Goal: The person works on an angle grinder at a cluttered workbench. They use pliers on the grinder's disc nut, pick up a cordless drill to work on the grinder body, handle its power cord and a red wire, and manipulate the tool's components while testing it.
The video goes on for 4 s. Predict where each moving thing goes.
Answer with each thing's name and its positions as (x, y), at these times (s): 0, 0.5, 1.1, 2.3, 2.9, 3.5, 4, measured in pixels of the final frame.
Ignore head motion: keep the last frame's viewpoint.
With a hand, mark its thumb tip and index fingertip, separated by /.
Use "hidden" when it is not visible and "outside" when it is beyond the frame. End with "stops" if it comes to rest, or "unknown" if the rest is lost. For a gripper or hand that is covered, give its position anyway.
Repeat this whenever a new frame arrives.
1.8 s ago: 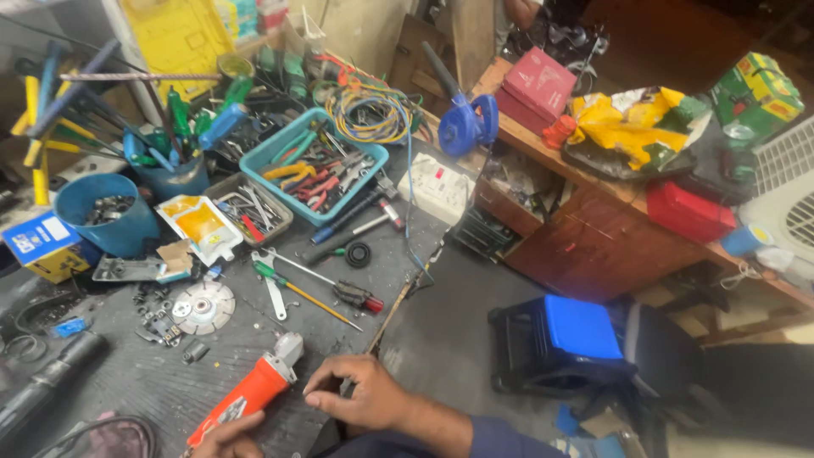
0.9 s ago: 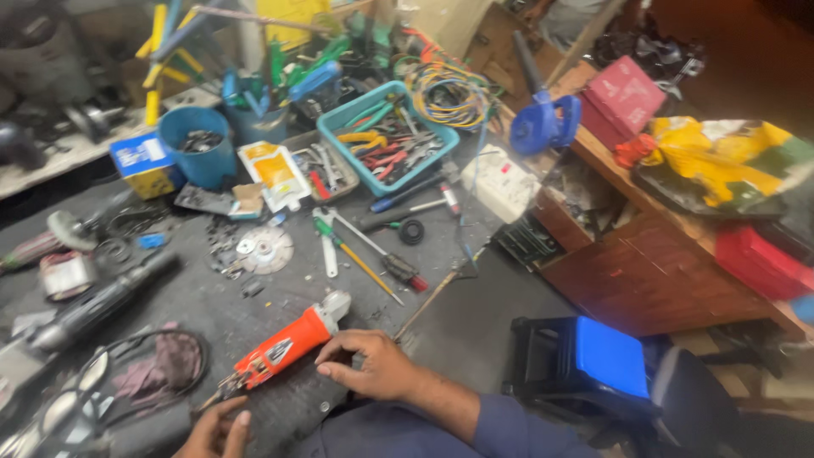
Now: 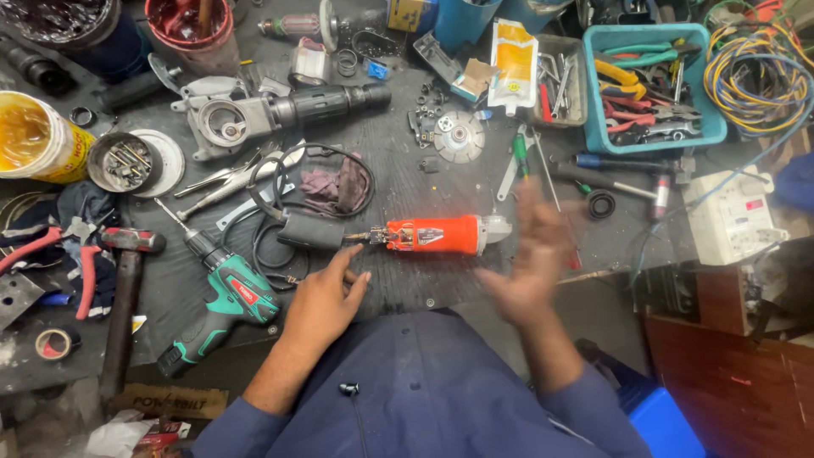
orange angle grinder: (441, 234) (441, 234) (440, 234) (441, 229) (438, 214) stops
teal cordless drill: (234, 290) (234, 290) (234, 290) (241, 286) (340, 328) (367, 321) (370, 322)
left hand: (366, 280)/(358, 250) (372, 284)/(368, 264) (370, 284)/(367, 262) (269, 336)/(207, 270) (337, 351)/(310, 335) (351, 324)/(342, 316) (345, 329)/(371, 281)
right hand: (502, 250)/(574, 203) (404, 258)/(405, 235) (428, 240)/(435, 222) (381, 252)/(391, 216) (377, 236)/(388, 210) (381, 229)/(387, 209) (374, 229)/(390, 209)

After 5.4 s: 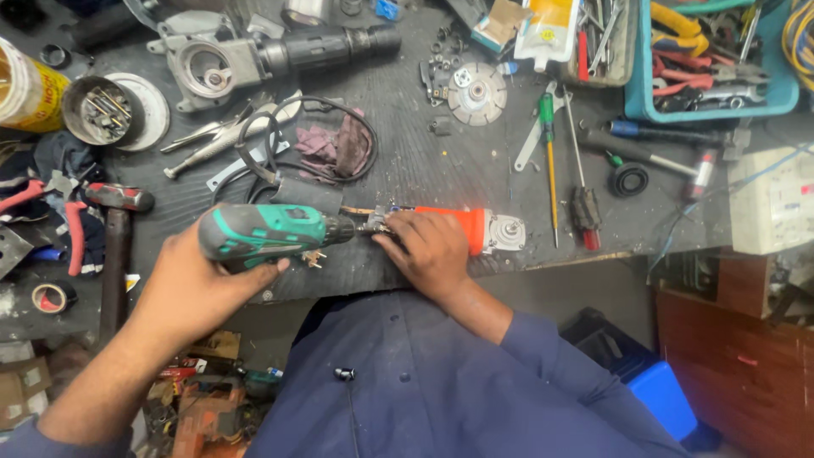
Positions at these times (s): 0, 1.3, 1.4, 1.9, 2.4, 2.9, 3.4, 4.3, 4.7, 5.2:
orange angle grinder: (453, 229) (453, 230) (453, 231) (456, 217) (455, 203) stops
teal cordless drill: (271, 233) (371, 188) (370, 190) (274, 176) (216, 265) stops
black grinder rear cover with power cord: (309, 198) (309, 198) (309, 198) (309, 198) (309, 198) (302, 197) (297, 194) (294, 191) stops
left hand: (280, 267)/(268, 229) (343, 216)/(351, 188) (337, 215)/(353, 191) (273, 234)/(299, 171) (217, 311)/(204, 259) (344, 245)/(342, 214) (370, 213)/(378, 189) (361, 217)/(359, 205) (356, 209)/(356, 206) (369, 222)/(368, 192)
right hand: (377, 238)/(392, 220) (375, 237)/(395, 224) (375, 239)/(397, 228) (385, 232)/(396, 215) (399, 211)/(406, 203) (391, 223)/(393, 215) (405, 219)/(404, 206) (387, 211)/(400, 190) stops

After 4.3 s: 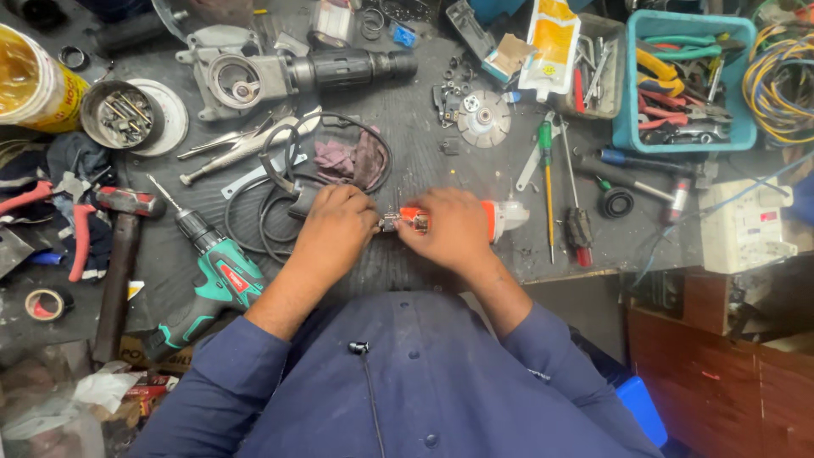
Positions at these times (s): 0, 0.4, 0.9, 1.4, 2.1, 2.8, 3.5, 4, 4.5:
orange angle grinder: (458, 220) (459, 220) (459, 219) (460, 220) (464, 222) (471, 235) hidden hidden hidden
black grinder rear cover with power cord: (313, 204) (310, 204) (313, 200) (315, 202) (354, 227) (420, 268) hidden hidden hidden
left hand: (376, 230)/(374, 219) (370, 223)/(370, 220) (384, 236)/(384, 207) (397, 234)/(393, 215) (402, 246)/(409, 216) (523, 390)/(542, 371) outside outside outside
right hand: (399, 225)/(411, 206) (399, 226)/(413, 208) (401, 223)/(413, 208) (400, 227)/(413, 205) (399, 254)/(418, 173) (535, 306)/(498, 272) outside outside outside

